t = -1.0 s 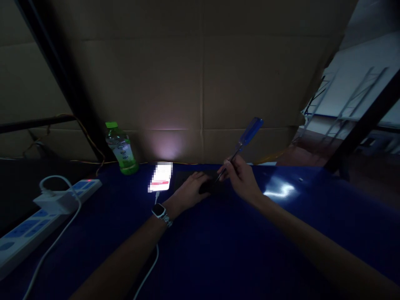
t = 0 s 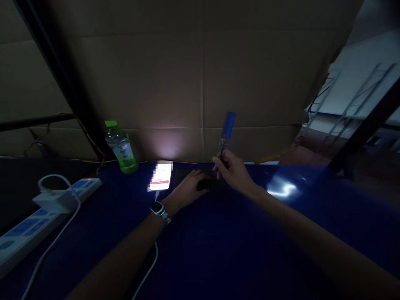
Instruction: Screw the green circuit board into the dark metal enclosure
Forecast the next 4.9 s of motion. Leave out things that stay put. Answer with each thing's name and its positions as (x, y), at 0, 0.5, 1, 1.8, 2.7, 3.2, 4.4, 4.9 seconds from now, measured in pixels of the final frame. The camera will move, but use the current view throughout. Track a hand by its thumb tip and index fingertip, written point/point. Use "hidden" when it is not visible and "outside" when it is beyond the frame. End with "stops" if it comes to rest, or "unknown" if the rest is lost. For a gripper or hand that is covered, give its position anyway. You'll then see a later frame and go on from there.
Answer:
left hand: (208, 191)/(213, 181) (210, 186)/(213, 180) (218, 177)/(217, 180) (217, 176)/(221, 178) (217, 175)/(217, 177) (218, 176)/(217, 177) (216, 177)/(219, 177) (212, 185)/(213, 186)
right hand: (214, 159)/(216, 164) (212, 160)/(216, 165) (211, 161)/(215, 163) (215, 161)/(212, 162) (210, 161)/(214, 163) (211, 161)/(215, 164) (213, 163)/(210, 163) (216, 157)/(225, 161)

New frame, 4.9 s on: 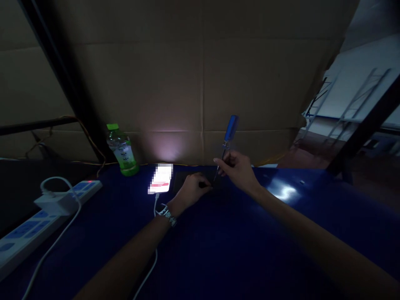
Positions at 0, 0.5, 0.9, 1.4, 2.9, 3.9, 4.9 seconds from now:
blue-handled screwdriver: (224, 148) (249, 161) (247, 177) (247, 180) (244, 178) (227, 144) (223, 148)
dark metal enclosure base with green circuit board: (199, 183) (200, 184) (202, 182) (203, 198) stops
left hand: (211, 187)/(213, 189) (211, 192)/(212, 194) (208, 198)/(210, 175) (219, 195)/(202, 183) (219, 191)/(213, 175) (212, 188)/(215, 176) (209, 187)/(215, 187)
right hand: (216, 160)/(224, 164) (236, 161)/(239, 166) (243, 170)/(245, 178) (243, 171)/(245, 178) (239, 171)/(240, 176) (217, 151)/(217, 155) (215, 155)/(215, 159)

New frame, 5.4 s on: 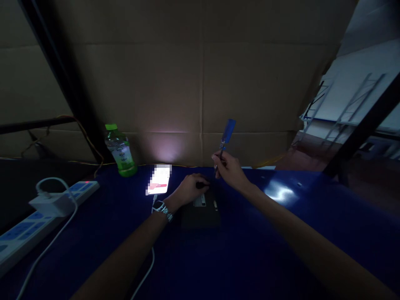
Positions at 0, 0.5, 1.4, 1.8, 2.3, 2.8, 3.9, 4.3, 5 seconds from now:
blue-handled screwdriver: (223, 149) (220, 148) (217, 148) (212, 147) (215, 148) (218, 148) (215, 147) stops
left hand: (208, 188)/(213, 186) (212, 179)/(217, 179) (216, 179)/(215, 180) (213, 178)/(213, 181) (214, 178)/(216, 178) (216, 177)/(214, 179) (215, 176)/(214, 179) (213, 178)/(215, 180) (213, 179)/(214, 180)

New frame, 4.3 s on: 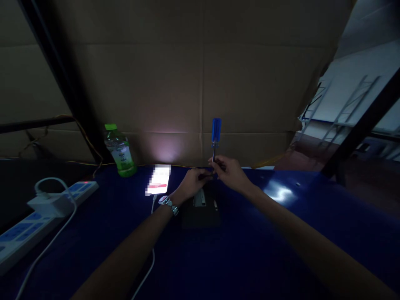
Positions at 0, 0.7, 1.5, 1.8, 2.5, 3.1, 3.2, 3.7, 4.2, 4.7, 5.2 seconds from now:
blue-handled screwdriver: (214, 148) (214, 147) (221, 145) (225, 144) (227, 175) (220, 186) (220, 186) (221, 188) (222, 189) (230, 198) (231, 201)
left hand: (213, 178)/(215, 180) (213, 179)/(214, 180) (213, 177)/(215, 178) (210, 183)/(211, 184) (204, 182)/(209, 181) (209, 185)/(212, 186) (209, 185)/(212, 186) (207, 182)/(210, 182) (192, 177)/(192, 179) (184, 185)/(186, 188) (200, 182)/(197, 173)
right hand: (211, 164)/(208, 164) (211, 163)/(209, 161) (215, 161)/(211, 160) (217, 157)/(215, 157) (224, 175)/(223, 176) (216, 185)/(213, 189) (217, 186)/(213, 189) (218, 188)/(215, 190) (220, 187)/(216, 190) (227, 195)/(233, 202) (228, 200)/(233, 205)

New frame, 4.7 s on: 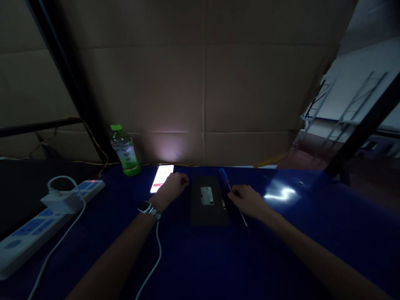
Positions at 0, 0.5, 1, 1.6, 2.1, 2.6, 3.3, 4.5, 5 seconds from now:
dark metal enclosure base with green circuit board: (209, 198) (209, 198) (211, 198) (216, 189) hidden hidden (215, 207) (221, 211) (220, 209)
dark metal enclosure cover: hidden hidden hidden hidden (213, 192) (215, 192) (244, 173) (205, 170) (204, 170)
left hand: (187, 184)/(189, 186) (203, 180)/(200, 172) (207, 183)/(203, 172) (205, 170)/(202, 156) (201, 171)/(212, 181) (200, 171)/(204, 169) (209, 183)/(205, 189) (207, 198)/(206, 185) (208, 188)/(204, 177)
right hand: (229, 193)/(236, 201) (230, 198)/(236, 203) (218, 196)/(221, 198) (226, 184)/(222, 179) (230, 199)/(225, 191) (225, 184)/(220, 189) (252, 168)/(253, 172) (212, 177)/(205, 174) (228, 182)/(228, 183)

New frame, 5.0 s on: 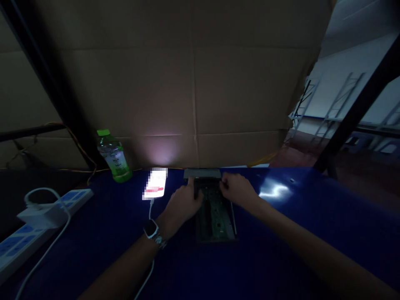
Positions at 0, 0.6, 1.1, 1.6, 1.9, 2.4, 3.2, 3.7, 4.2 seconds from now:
blue-handled screwdriver: (231, 202) (235, 188) (202, 151) (201, 157) (200, 157) (199, 157) (198, 156) (201, 156) (201, 157)
left hand: (202, 191)/(198, 180) (209, 174)/(211, 176) (204, 177)/(210, 176) (204, 178)/(208, 177) (202, 179)/(207, 176) (201, 179)/(205, 179) (199, 191)/(207, 179) (203, 178)/(208, 178) (204, 179)/(208, 179)
right hand: (223, 183)/(222, 184) (227, 178)/(233, 187) (200, 157)/(202, 159) (202, 164)/(200, 165) (201, 163)/(200, 165) (199, 156)/(204, 159) (200, 156)/(201, 158) (198, 156)/(202, 159) (197, 163)/(201, 165)

